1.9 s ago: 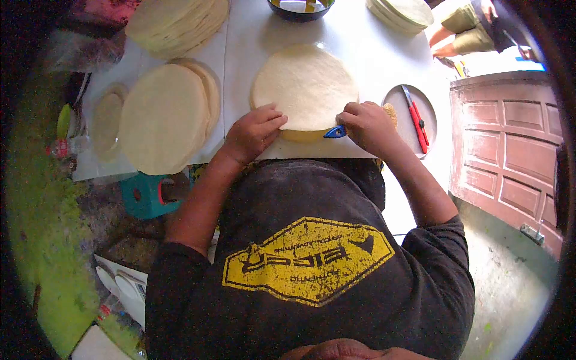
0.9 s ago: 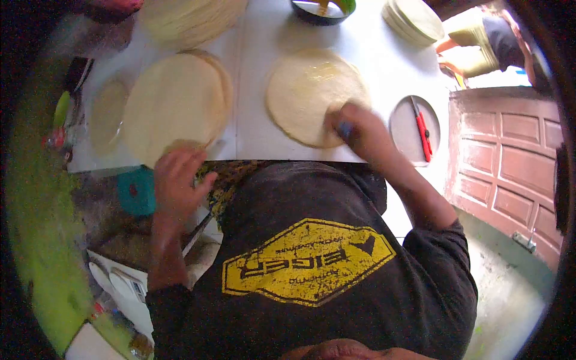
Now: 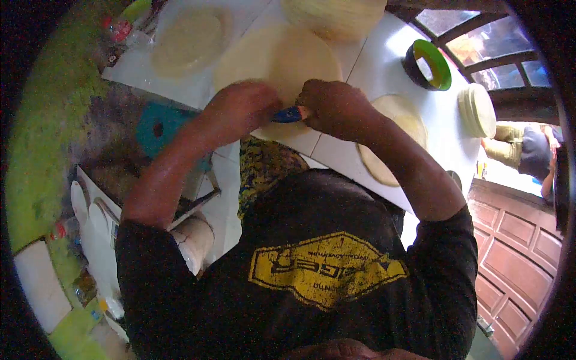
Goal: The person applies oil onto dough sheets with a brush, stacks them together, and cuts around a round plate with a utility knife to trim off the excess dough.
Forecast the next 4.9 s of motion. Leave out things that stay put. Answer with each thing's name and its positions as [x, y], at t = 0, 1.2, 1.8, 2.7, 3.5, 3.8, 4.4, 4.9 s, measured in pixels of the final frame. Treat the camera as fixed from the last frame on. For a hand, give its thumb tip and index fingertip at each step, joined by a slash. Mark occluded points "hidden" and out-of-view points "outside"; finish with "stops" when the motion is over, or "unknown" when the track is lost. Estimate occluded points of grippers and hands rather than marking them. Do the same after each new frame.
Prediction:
blue-tipped pastry brush: [304, 112] hidden [442, 165] [433, 163] [438, 143] [390, 108] [306, 69] hidden
round dough sheet: [275, 74] hidden [404, 126] [391, 141] stops
round dough sheet: hidden [280, 80] [280, 80] [280, 80] [280, 80] [279, 83] [276, 70] outside

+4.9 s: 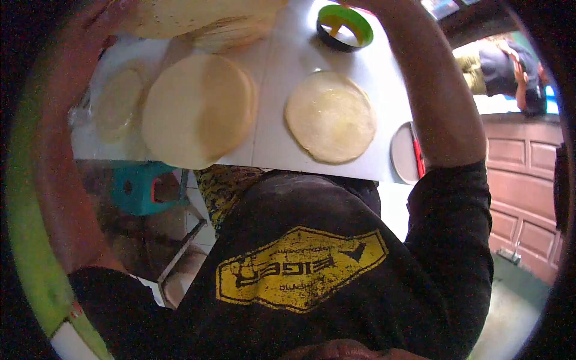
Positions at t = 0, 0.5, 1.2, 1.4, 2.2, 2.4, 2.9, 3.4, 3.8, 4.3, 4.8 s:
blue-tipped pastry brush: hidden hidden [377, 146] [387, 129] [375, 154] [374, 154] [317, 97] [363, 123] [278, 94] [233, 134] [231, 137]
round dough sheet: [198, 13] [350, 46] [332, 107] [335, 98] [331, 112] stops
left hand: [137, 12]/[139, 9] [334, 39]/[325, 43] [311, 139]/[320, 129] [319, 123]/[323, 115] [308, 145]/[313, 139] [308, 149]/[312, 141] [292, 173]/[298, 157] [202, 168]/[201, 148] [205, 164]/[202, 148] [204, 163]/[203, 154] [196, 165]/[198, 155]
right hand: outside [398, 41]/[405, 39] [369, 147]/[367, 138] [379, 127]/[377, 121] [368, 156]/[365, 146] [368, 158]/[363, 148] [316, 102]/[321, 100] [352, 123]/[352, 124] [269, 106]/[267, 97] [237, 147]/[226, 132] [236, 147]/[225, 133]

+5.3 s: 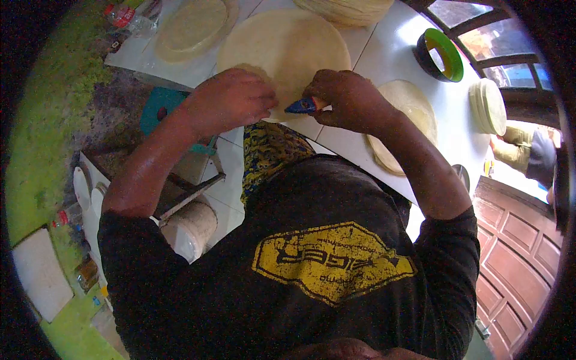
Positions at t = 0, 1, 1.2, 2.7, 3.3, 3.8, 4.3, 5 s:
blue-tipped pastry brush: [318, 103] [301, 100] [293, 84] hidden [477, 141] [430, 177] [431, 180] [443, 139]
round dough sheet: [283, 63] [283, 60] [283, 56] outside [436, 95] [404, 124] stops
left hand: [260, 114]/[270, 104] [263, 97]/[266, 87] [264, 92]/[267, 79] outside [421, 95]/[425, 86] [369, 134]/[384, 131] [368, 137]/[383, 134] [363, 143]/[374, 135]
right hand: [323, 113]/[313, 98] [296, 112]/[297, 95] [296, 97]/[292, 83] unknown

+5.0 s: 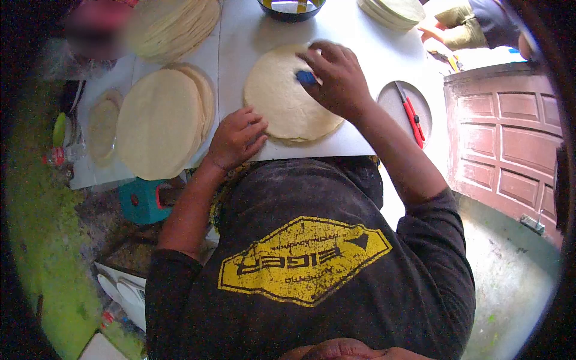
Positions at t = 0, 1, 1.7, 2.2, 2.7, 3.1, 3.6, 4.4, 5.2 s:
blue-tipped pastry brush: [320, 78] [277, 124] [194, 121] [188, 143] [172, 129] [115, 70] [208, 70] [350, 110] [350, 131]
round dough sheet: [159, 124] [159, 124] [159, 124] [156, 128] [153, 120] [138, 97] [194, 83] [295, 77] [298, 92]
left hand: [262, 137]/[265, 124] [207, 166]/[201, 152] [173, 177]/[166, 161] [167, 178]/[162, 165] [159, 161]/[154, 152] [107, 142]/[108, 136] unknown
right hand: [306, 71]/[303, 54] [304, 96]/[305, 92] [196, 124]/[183, 119] [193, 150]/[183, 140] [175, 142]/[169, 129] [118, 93]/[117, 72] unknown

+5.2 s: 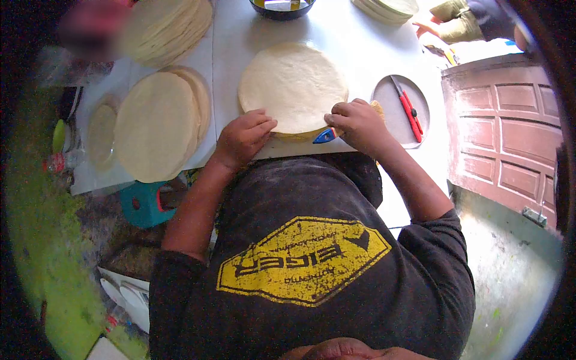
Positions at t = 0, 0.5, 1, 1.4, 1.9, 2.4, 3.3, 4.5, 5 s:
blue-tipped pastry brush: [347, 127] [340, 112] [241, 109] [263, 124] [321, 51] [245, 128] [163, 128] hidden [344, 85]
round dough sheet: [157, 127] [157, 127] [157, 127] [157, 127] [157, 127] [157, 127] [145, 123] [180, 33] [288, 70]
left hand: [269, 134]/[275, 123] [269, 142]/[271, 129] [264, 142]/[267, 131] [262, 142]/[262, 131] [221, 170]/[216, 157] [172, 172]/[163, 155] [145, 165]/[142, 155] [97, 49]/[112, 41] [264, 100]/[268, 91]
right hand: [340, 128]/[330, 120] [333, 116]/[326, 103] [252, 104]/[252, 97] [273, 115]/[270, 108] [309, 64]/[310, 65] [249, 127]/[244, 123] [167, 143]/[160, 128] outside [339, 84]/[334, 78]

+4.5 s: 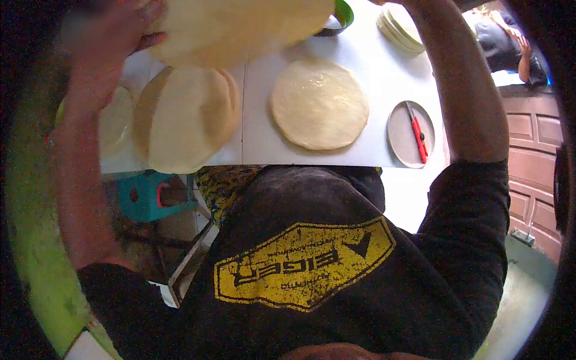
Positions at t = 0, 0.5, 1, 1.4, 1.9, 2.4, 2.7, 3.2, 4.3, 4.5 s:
blue-tipped pastry brush: hidden [371, 107] [366, 139] [367, 140] [286, 89] [354, 100] [330, 84] [302, 121] [341, 5] [329, 6]
round dough sheet: [239, 27] [320, 84] [320, 102] stops
left hand: [148, 16]/[163, 14] [300, 109]/[305, 101] [295, 136]/[303, 128] [294, 144]/[300, 135] [279, 144]/[282, 130] [281, 141]/[281, 125] [278, 138]/[278, 125] [276, 137]/[277, 126] stops
right hand: outside [366, 105]/[363, 99] [361, 138]/[355, 130] [365, 142]/[359, 132] [295, 87]/[299, 84] [346, 107]/[347, 102] [323, 89]/[326, 90] [306, 123]/[300, 115] [334, 0]/[336, 8] outside/[325, 5]

